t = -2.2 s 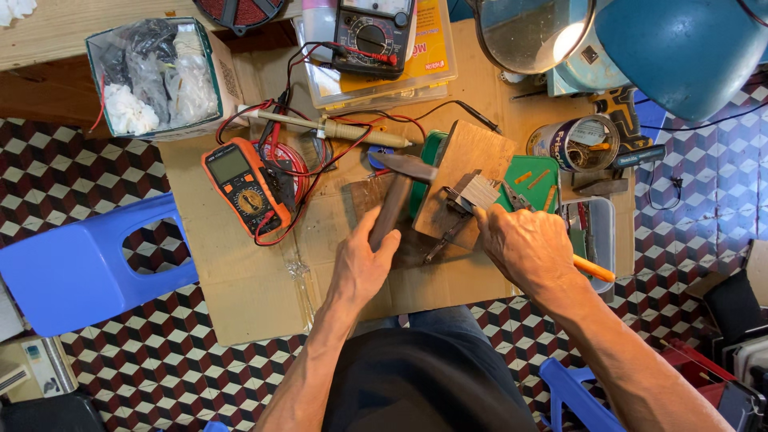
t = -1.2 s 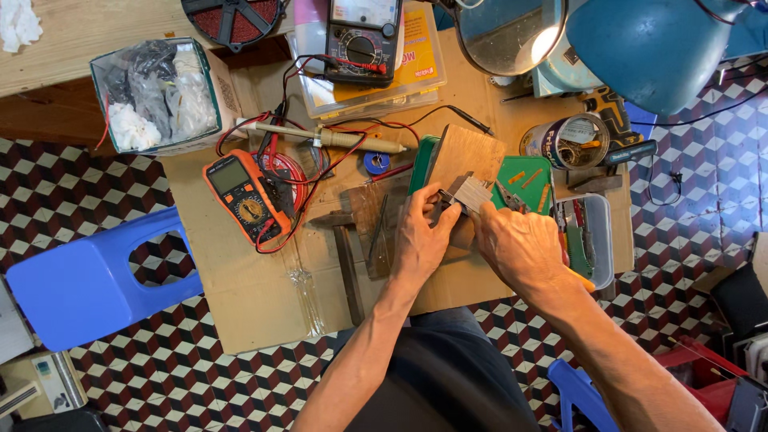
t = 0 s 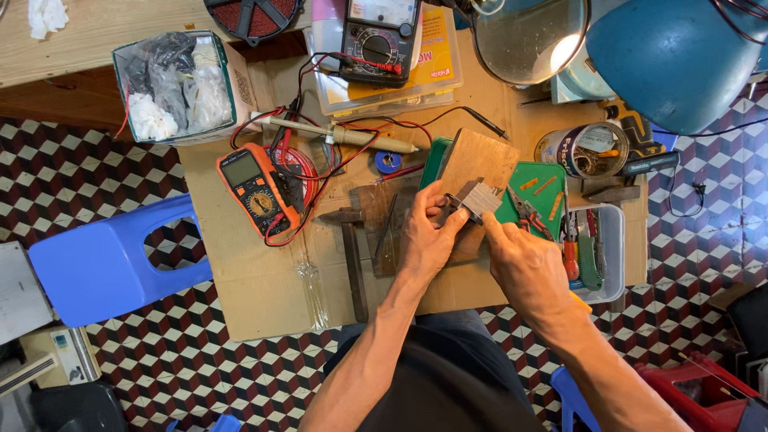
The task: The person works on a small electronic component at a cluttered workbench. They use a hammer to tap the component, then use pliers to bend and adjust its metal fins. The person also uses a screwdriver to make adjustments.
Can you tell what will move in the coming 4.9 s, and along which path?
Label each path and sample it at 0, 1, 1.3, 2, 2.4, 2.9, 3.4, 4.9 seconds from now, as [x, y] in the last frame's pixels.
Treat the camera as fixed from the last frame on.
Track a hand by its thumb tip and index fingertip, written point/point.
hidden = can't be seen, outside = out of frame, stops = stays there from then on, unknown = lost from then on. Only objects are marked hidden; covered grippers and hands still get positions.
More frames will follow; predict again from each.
right hand: [496, 246]/[486, 212] [485, 227]/[497, 231] [485, 227]/[497, 231] [487, 228]/[495, 231] [489, 232]/[493, 229] [482, 224]/[490, 231] [483, 225]/[490, 228] [481, 223]/[487, 222]

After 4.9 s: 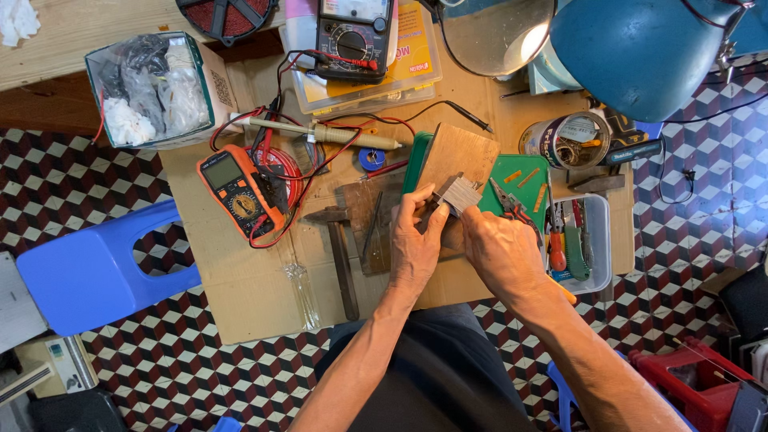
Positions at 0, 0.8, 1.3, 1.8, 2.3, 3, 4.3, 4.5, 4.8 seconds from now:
hammer with dark wooden handle: [340, 256] [340, 256] [340, 256] [340, 256] [340, 256] [340, 256] [557, 263] [533, 253] [526, 250]
orange-handled knife: [560, 289] [568, 263] [731, 177] [519, 263] [525, 284] [455, 272] [459, 295] stops
small gray transformer with metal bracket: [458, 196] [475, 186] [465, 187] [440, 188] [452, 200] [451, 189] [449, 187] [445, 188] [439, 190]
left hand: [447, 209]/[434, 189] [458, 218]/[430, 183] [455, 220]/[418, 188] [466, 224]/[422, 201] [491, 257]/[455, 227] [352, 262]/[335, 246] [457, 252]/[424, 212] [472, 234]/[439, 197] [475, 227]/[447, 193]
right hand: [467, 222]/[473, 220] [485, 232]/[491, 235] [528, 175]/[545, 175] [495, 218]/[493, 231] [505, 246]/[493, 239] [456, 283]/[451, 257] [530, 265]/[536, 258] [518, 260]/[532, 238] [519, 257]/[535, 230]

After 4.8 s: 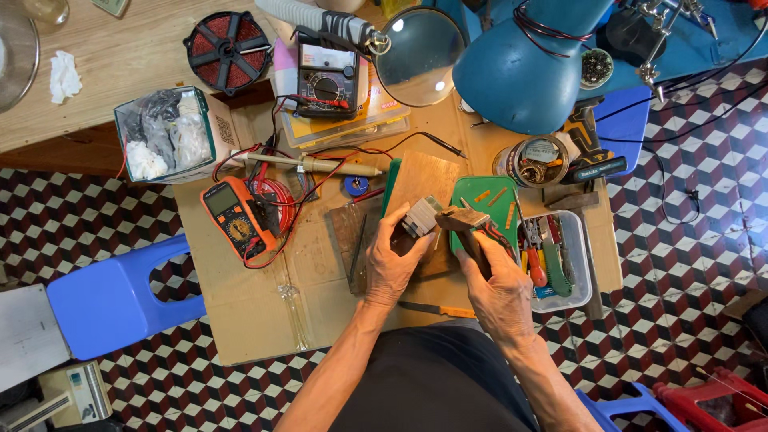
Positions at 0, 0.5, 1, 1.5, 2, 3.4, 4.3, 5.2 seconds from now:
hammer with dark wooden handle: [478, 254] [484, 253] [614, 258] [505, 266] [488, 258] [457, 236] [460, 243] [465, 235]
small gray transformer with metal bracket: [420, 217] [411, 219] [390, 211] [410, 218] [416, 213] [421, 215] [422, 215] [431, 210]
left hand: [430, 236]/[404, 208] [396, 224]/[397, 212] [403, 225]/[397, 226] [395, 238]/[423, 200] [431, 232]/[420, 197] stops
right hand: [462, 255]/[474, 232] [471, 252]/[481, 230] [489, 262]/[502, 246] [493, 272]/[508, 252] [479, 266]/[489, 243] [448, 246]/[453, 216] stops

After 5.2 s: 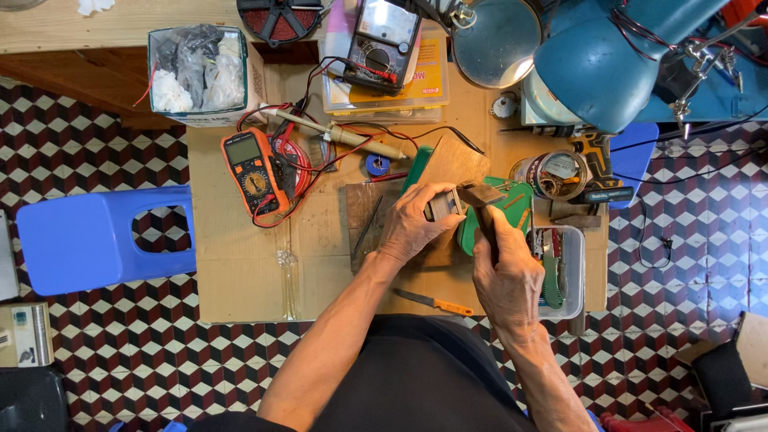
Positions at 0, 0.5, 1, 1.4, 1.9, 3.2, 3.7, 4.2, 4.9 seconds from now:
hammer with dark wooden handle: [488, 230] [476, 231] [471, 236] [538, 251] [534, 275] [474, 227] [472, 224] [476, 224] [473, 232]
left hand: [461, 218]/[449, 188] [459, 217]/[443, 186] [460, 222]/[441, 191] [454, 220]/[455, 179] [454, 206]/[455, 201] [440, 202]/[440, 195] [436, 200]/[433, 195] [439, 201]/[435, 196] [442, 214]/[436, 193]
right hand: [481, 236]/[491, 209] [471, 234]/[478, 205] [469, 241]/[474, 210] [518, 248]/[533, 223] [523, 276]/[534, 258] [471, 238]/[484, 197] [469, 236]/[483, 195] [470, 237]/[485, 196] [468, 240]/[480, 206]

